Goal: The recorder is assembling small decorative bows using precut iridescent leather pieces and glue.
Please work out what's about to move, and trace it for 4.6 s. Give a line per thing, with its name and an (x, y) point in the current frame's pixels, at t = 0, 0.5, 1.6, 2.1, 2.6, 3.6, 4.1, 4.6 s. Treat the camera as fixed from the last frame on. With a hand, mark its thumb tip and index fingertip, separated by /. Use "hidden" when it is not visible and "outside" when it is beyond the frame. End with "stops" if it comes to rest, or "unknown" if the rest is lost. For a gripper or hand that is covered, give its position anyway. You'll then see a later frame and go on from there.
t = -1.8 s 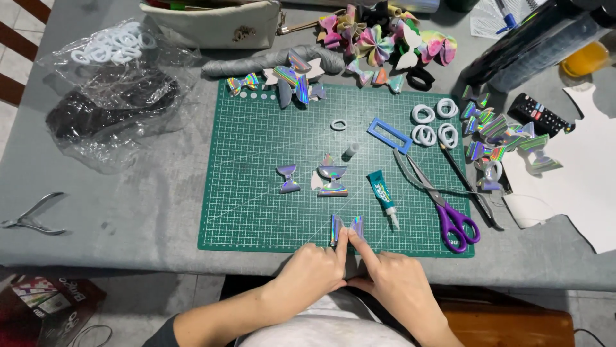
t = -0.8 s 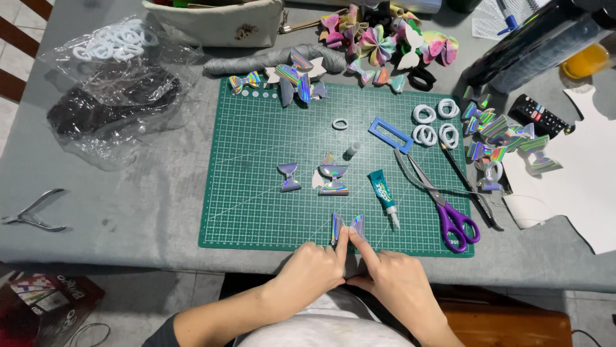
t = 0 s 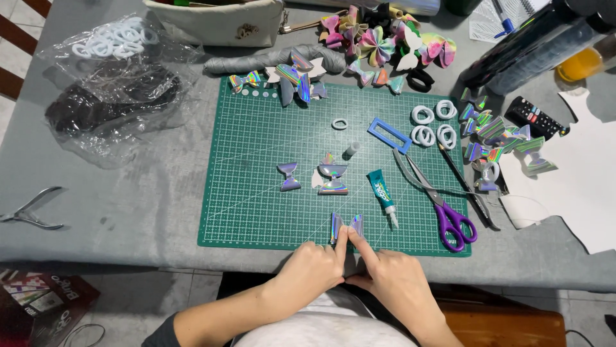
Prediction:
iridescent bow with pointed tails: (346, 227) (346, 227) (348, 226) (347, 232) (347, 233) (284, 232) (261, 218) (260, 216)
iridescent folded bow: (332, 178) (332, 178) (332, 178) (332, 178) (332, 178) (332, 178) (335, 188) (342, 228)
left hand: (339, 283)/(341, 229) (340, 283)/(341, 229) (342, 281)/(342, 228) (342, 292)/(341, 231) (343, 286)/(341, 230) (282, 241)/(280, 227) (273, 221)/(269, 201) (333, 252)/(329, 216)
right hand: (351, 284)/(352, 229) (352, 285)/(352, 228) (350, 282)/(352, 228) (354, 286)/(351, 232) (350, 274)/(352, 235) (376, 230)/(382, 215) (344, 210)/(329, 193) (355, 235)/(359, 209)

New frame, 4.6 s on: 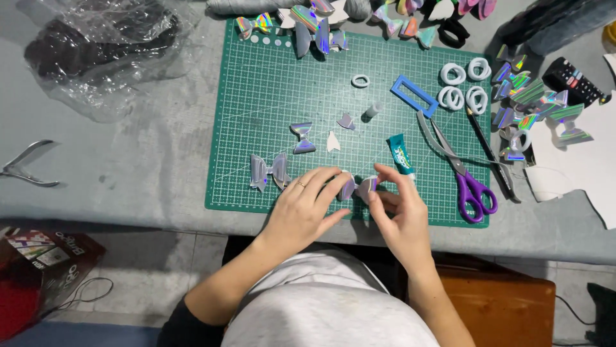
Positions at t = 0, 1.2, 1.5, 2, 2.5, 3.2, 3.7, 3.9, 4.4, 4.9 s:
white-backed leather tail piece: (333, 142) hidden hidden (361, 206) (354, 198) (367, 216) (370, 219) stops
teal glue tube: (401, 158) (401, 158) (401, 158) (401, 158) (407, 159) (423, 195) (425, 209) stops
left hand: (346, 213)/(346, 174) (322, 152)/(322, 139) (349, 160)/(345, 151) (353, 209)/(352, 199) (339, 202)/(345, 194) (349, 223)/(354, 221) (351, 230)/(356, 221) (352, 231)/(359, 221) (348, 234)/(359, 222) (349, 235)/(361, 222)
right hand: (371, 196)/(378, 168) (402, 166)/(411, 150) (384, 178)/(390, 156) (367, 208)/(375, 202) (407, 168)/(416, 160) (435, 195)/(430, 187) (432, 209)/(426, 203) (430, 214)/(423, 206) stops

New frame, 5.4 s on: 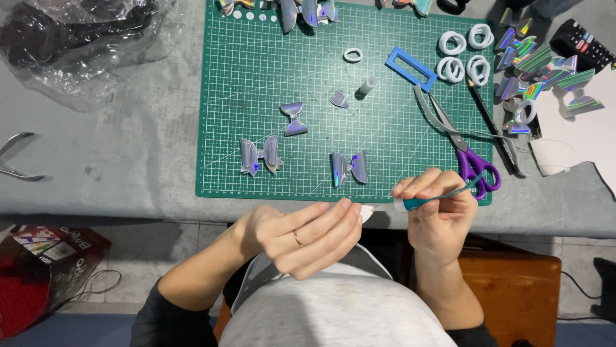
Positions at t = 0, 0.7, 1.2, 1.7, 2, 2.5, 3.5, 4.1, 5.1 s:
white-backed leather tail piece: (366, 212) (365, 213) (366, 214) (368, 215) (361, 201) (365, 184) (361, 175) stops
teal glue tube: (424, 200) (423, 202) (423, 202) (426, 199) (438, 138) (414, 153) stops
left hand: (341, 225)/(355, 212) (340, 225)/(354, 212) (340, 228)/(354, 215) (340, 227)/(355, 216) (350, 206)/(353, 202) (361, 191)/(360, 182) (341, 190)/(344, 177) (344, 191)/(343, 176) (347, 203)/(348, 174)
right hand: (430, 202)/(423, 195) (427, 207)/(422, 196) (428, 204)/(422, 194) (428, 200)/(424, 192) (434, 150)/(435, 143) (378, 193)/(386, 179) (368, 175)/(368, 165) (369, 177)/(368, 168) (364, 178)/(367, 172)

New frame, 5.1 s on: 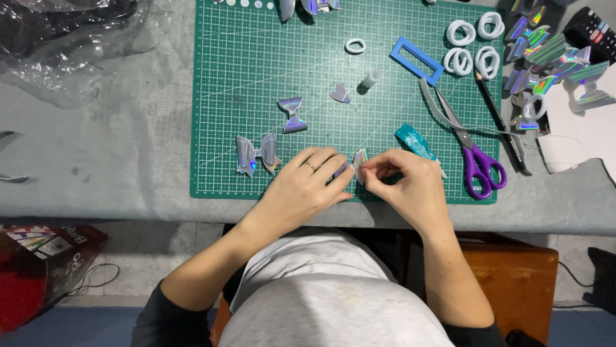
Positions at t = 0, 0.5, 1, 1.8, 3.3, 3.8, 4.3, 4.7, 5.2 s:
right hand: (365, 172)/(367, 165) (366, 173)/(368, 165) (364, 171)/(367, 165) (367, 183)/(364, 168) (365, 188)/(364, 179) stops

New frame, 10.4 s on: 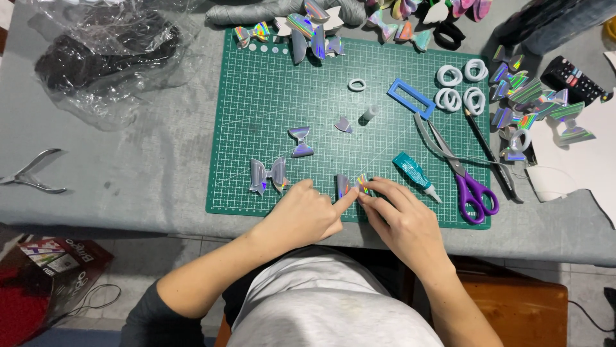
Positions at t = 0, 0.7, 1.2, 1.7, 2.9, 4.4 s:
small iridescent leather tail piece: (343, 124) (343, 124) (343, 124) (343, 124) (343, 124) (393, 186)
left hand: (337, 216)/(352, 189) (336, 216)/(353, 187) (337, 216)/(354, 187) (337, 217)/(354, 187) (336, 215)/(353, 189) (350, 203)/(355, 182)
right hand: (367, 206)/(365, 195) (368, 206)/(364, 195) (368, 206)/(364, 193) (368, 206)/(365, 195) (367, 206)/(364, 194) (395, 188)/(403, 181)

